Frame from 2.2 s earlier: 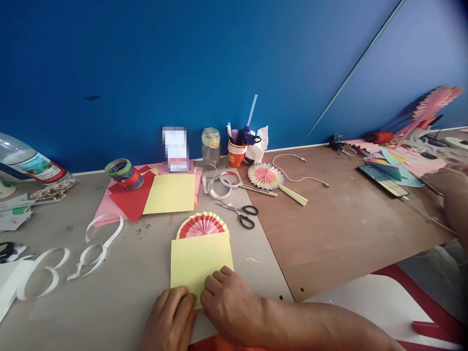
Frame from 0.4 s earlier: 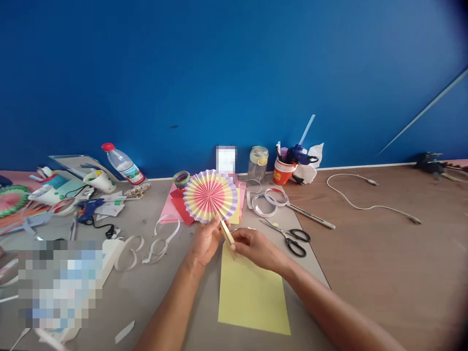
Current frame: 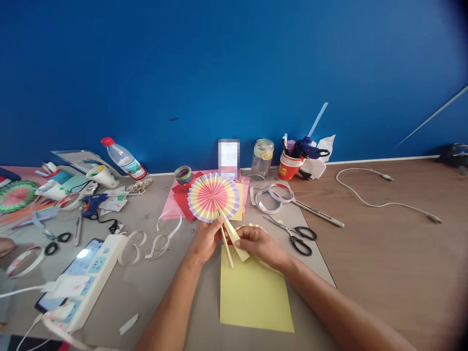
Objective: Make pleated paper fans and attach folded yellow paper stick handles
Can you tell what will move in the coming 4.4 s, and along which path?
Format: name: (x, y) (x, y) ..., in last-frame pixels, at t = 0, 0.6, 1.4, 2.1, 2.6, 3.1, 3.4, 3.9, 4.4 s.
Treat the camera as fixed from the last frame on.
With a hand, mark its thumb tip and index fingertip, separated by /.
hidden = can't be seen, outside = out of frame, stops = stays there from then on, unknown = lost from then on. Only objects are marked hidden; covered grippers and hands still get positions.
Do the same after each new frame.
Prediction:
round purple-edged paper fan with yellow handles: (215, 200) (216, 201) (222, 208) (218, 210) (204, 206) (210, 202) (214, 204) stops
left hand: (224, 217)/(224, 221) (222, 223)/(222, 219) (220, 222)/(227, 221) (225, 222)/(226, 224) (224, 218)/(223, 219) (226, 219)/(222, 211) (228, 220)/(218, 205) stops
right hand: (234, 244)/(237, 245) (237, 241)/(236, 244) (252, 240)/(243, 238) (249, 239)/(245, 243) (243, 241)/(241, 238) (241, 244)/(234, 237) (241, 241)/(236, 233) stops

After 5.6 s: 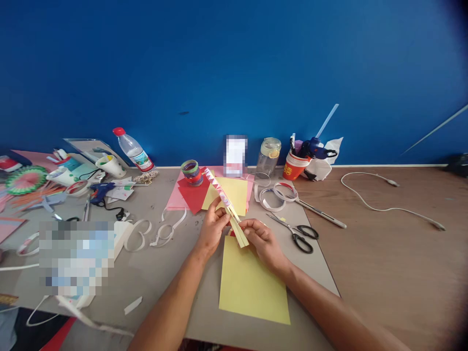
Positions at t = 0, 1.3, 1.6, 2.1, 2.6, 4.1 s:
round purple-edged paper fan with yellow handles: (222, 195) (220, 191) (219, 190) (218, 189) (244, 180) (246, 188)
left hand: (231, 214)/(224, 196) (234, 214)/(232, 209) (233, 214)/(232, 209) (234, 213)/(234, 211) (227, 210)/(228, 204) (205, 275)/(237, 271)
right hand: (243, 228)/(240, 227) (248, 234)/(242, 231) (237, 244)/(237, 228) (235, 238)/(233, 219) (274, 211)/(265, 201) (280, 285)/(271, 284)

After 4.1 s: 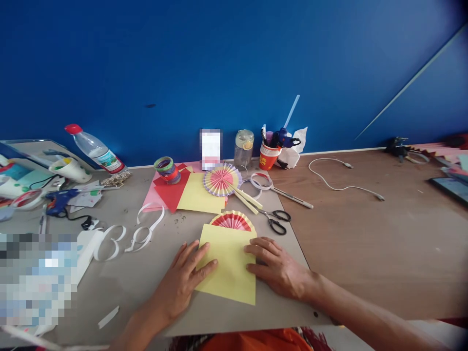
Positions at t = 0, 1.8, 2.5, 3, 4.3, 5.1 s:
yellow paper sheet: (227, 262) (205, 243) (206, 242) (205, 242) (225, 249) (224, 254)
red and pink pleated fan with yellow edge: (232, 223) (253, 231) (252, 232) (255, 227) (260, 197) (260, 197)
left hand: (186, 272)/(217, 263) (183, 254)/(188, 243) (185, 254)/(190, 243) (186, 256)/(189, 244) (192, 265)/(211, 260) (190, 265)/(209, 262)
right hand: (257, 268)/(249, 269) (263, 234)/(261, 239) (265, 238)/(262, 243) (268, 229)/(265, 236) (261, 265)/(243, 259) (255, 256)/(249, 262)

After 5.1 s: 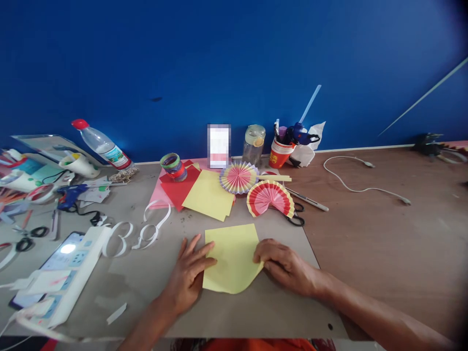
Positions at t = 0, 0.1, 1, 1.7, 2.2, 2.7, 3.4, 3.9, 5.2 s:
yellow paper sheet: (232, 257) (233, 259) (233, 246) (233, 242) stops
left hand: (197, 266)/(216, 263) (199, 268)/(216, 265) (208, 262)/(213, 264) (209, 248)/(207, 260) (209, 246)/(209, 255) (209, 246)/(208, 254) (207, 244)/(207, 250) (207, 245)/(208, 233) (211, 246)/(215, 236)
right hand: (265, 261)/(259, 267) (266, 258)/(259, 263) (261, 249)/(262, 257) (260, 238)/(261, 246) (257, 233)/(256, 240) (256, 230)/(257, 237) (257, 231)/(254, 229) (258, 232)/(251, 229) (256, 233)/(249, 232)

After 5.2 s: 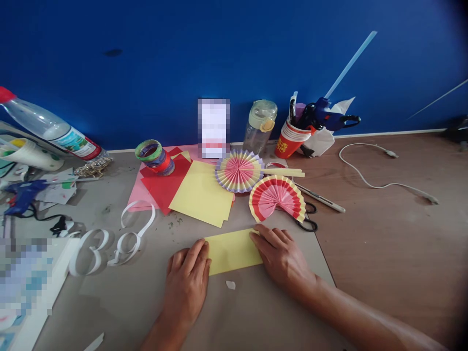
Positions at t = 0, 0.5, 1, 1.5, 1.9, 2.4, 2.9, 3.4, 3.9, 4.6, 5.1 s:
left hand: (205, 258)/(210, 246) (211, 264)/(212, 247) (211, 264)/(213, 246) (210, 265)/(212, 247) (209, 263)/(210, 246) (208, 280)/(215, 264) (218, 274)/(226, 264) (213, 277)/(224, 271) (205, 271)/(212, 272) (198, 251)/(203, 250) (200, 248)/(205, 246)
right hand: (260, 242)/(251, 239) (263, 243)/(253, 239) (240, 309)/(231, 259) (253, 305)/(245, 259) (243, 317)/(234, 259) (259, 295)/(251, 262) (256, 262)/(257, 269) (253, 271)/(253, 277) (258, 263)/(256, 275) (258, 238)/(256, 246) (257, 233)/(257, 239)

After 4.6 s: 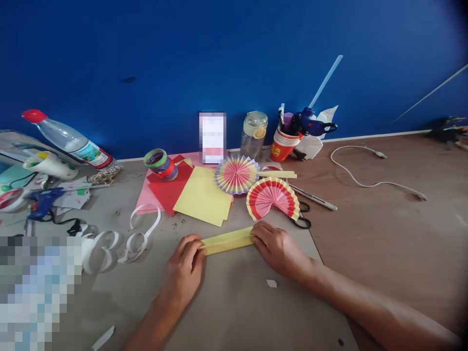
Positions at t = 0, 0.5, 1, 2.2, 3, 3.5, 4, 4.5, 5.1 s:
left hand: (200, 247)/(205, 247) (202, 245)/(207, 243) (202, 246)/(207, 242) (205, 249)/(208, 242) (204, 252)/(210, 246) (211, 260)/(215, 248) (212, 261)/(218, 246) (204, 253)/(200, 231) (206, 253)/(202, 228)
right hand: (255, 235)/(254, 243) (255, 231)/(255, 237) (254, 229)/(253, 234) (257, 250)/(252, 246) (265, 256)/(251, 242) (263, 258)/(252, 243) (238, 272)/(229, 250) (236, 279)/(227, 250) (233, 279)/(226, 247)

